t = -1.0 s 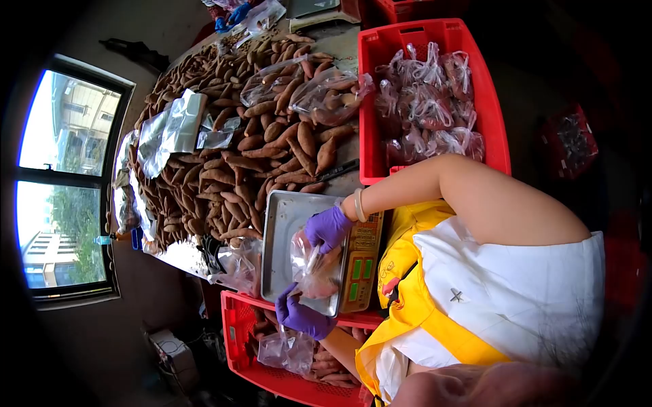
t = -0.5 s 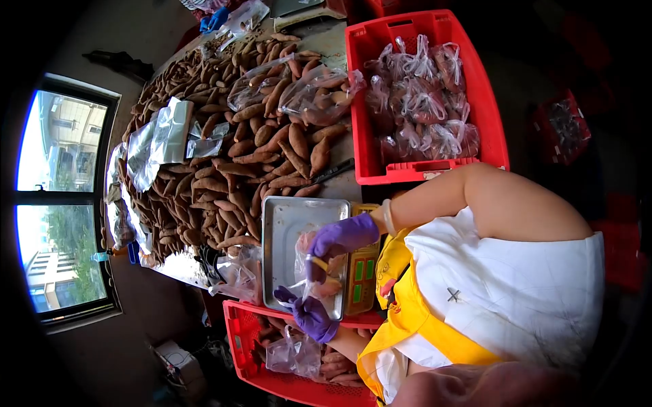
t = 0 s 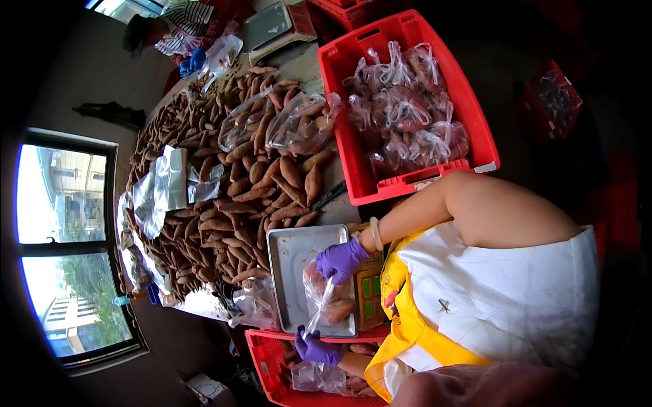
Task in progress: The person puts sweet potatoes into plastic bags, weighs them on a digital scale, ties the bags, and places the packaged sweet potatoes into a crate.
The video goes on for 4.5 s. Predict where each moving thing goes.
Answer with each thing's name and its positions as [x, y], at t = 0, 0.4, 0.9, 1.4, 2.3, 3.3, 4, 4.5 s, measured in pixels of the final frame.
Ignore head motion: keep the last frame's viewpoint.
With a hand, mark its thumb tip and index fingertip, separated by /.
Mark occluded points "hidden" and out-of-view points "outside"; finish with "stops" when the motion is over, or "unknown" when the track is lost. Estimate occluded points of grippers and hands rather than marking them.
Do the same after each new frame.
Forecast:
clear plastic bag of sweet potatoes: [328, 291] [329, 225] [421, 97] hidden hidden hidden hidden hidden
clear plastic bag of sweet potatoes: [303, 125] [303, 125] [303, 125] [298, 129] [307, 285] [289, 308] [285, 333] [285, 333]
left hand: [302, 334]/[295, 329] [294, 305]/[263, 292] [324, 291]/[320, 282] [334, 315]/[330, 305] [285, 291]/[277, 293] [265, 367]/[250, 348] [309, 358]/[294, 359] [293, 368]/[275, 375]
right hand: [335, 286]/[332, 281] [317, 205]/[315, 199] [431, 99]/[433, 88] [279, 107]/[281, 105] [250, 249]/[255, 263] [263, 282]/[259, 284] [296, 259]/[284, 255] [313, 335]/[291, 344]

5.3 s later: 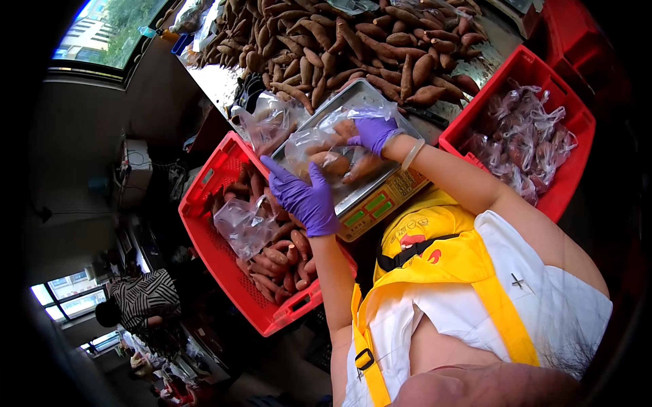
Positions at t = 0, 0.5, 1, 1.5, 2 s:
long sweet potato: [347, 129] [350, 137] [376, 102] hidden hidden
left hand: [312, 164]/[262, 160] [320, 139]/[271, 125] [302, 165]/[257, 159] [308, 162]/[254, 165] [294, 173]/[300, 173]
right hand: [344, 140]/[344, 127] [350, 143]/[352, 136] [379, 83]/[373, 80] [433, 89]/[429, 78] [393, 129]/[388, 109]

